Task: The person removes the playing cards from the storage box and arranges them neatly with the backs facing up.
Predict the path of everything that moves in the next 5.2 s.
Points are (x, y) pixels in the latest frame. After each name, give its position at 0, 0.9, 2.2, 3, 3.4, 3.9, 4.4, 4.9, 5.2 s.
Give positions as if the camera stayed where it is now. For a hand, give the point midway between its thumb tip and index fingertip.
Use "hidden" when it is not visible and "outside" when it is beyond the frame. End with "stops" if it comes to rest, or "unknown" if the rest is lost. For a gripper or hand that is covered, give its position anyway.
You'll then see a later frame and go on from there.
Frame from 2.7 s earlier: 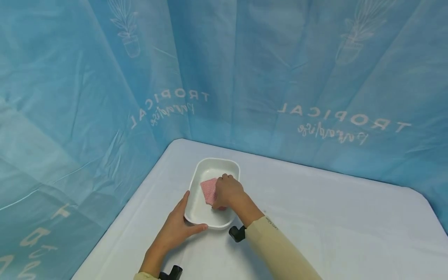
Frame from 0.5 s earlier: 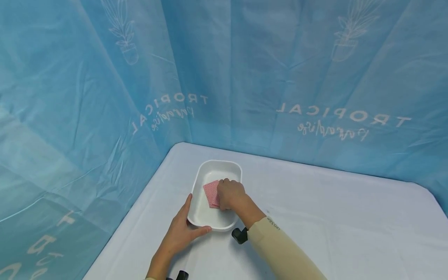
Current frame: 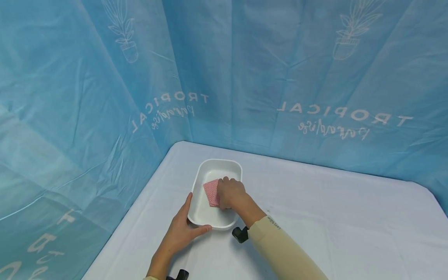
red-backed playing card: (221, 196) (223, 193) (226, 187) (236, 182) (243, 180) (250, 181) (253, 187) (255, 191) (255, 191)
right hand: (223, 197) (222, 194) (223, 184) (236, 179) (242, 178) (251, 179) (255, 188) (257, 193) (258, 195)

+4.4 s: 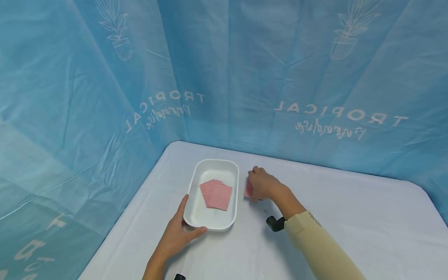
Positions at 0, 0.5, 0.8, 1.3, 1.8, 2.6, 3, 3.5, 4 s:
right hand: (252, 189) (254, 194) (255, 196) (253, 195) (246, 186) (235, 179) (227, 181) (217, 186) (215, 193)

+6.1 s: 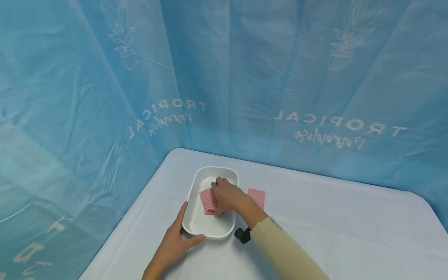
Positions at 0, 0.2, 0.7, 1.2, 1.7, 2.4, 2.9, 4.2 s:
red-backed playing card: (216, 201) (216, 198) (215, 195) (217, 192) (222, 187) (235, 184) (243, 185) (260, 192)
right hand: (214, 201) (214, 198) (212, 194) (215, 190) (219, 184) (234, 181) (242, 182) (259, 190)

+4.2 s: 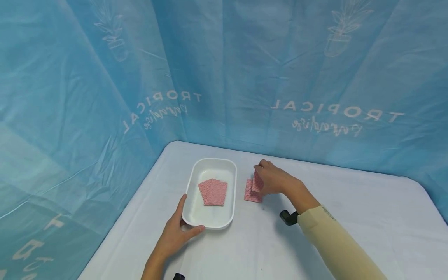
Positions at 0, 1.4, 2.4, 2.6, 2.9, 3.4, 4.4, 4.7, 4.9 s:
red-backed playing card: (258, 183) (271, 193) stops
right hand: (257, 181) (269, 193) (261, 186) (255, 181) (245, 177) (234, 178) (219, 185) (216, 188) (214, 190)

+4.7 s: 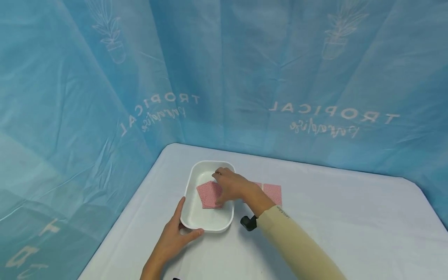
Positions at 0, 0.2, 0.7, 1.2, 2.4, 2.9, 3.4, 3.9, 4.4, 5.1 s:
red-backed playing card: (214, 196) (214, 196) (213, 196) (213, 196) (212, 195) (213, 194) (212, 194) (212, 192) (212, 190) (215, 187)

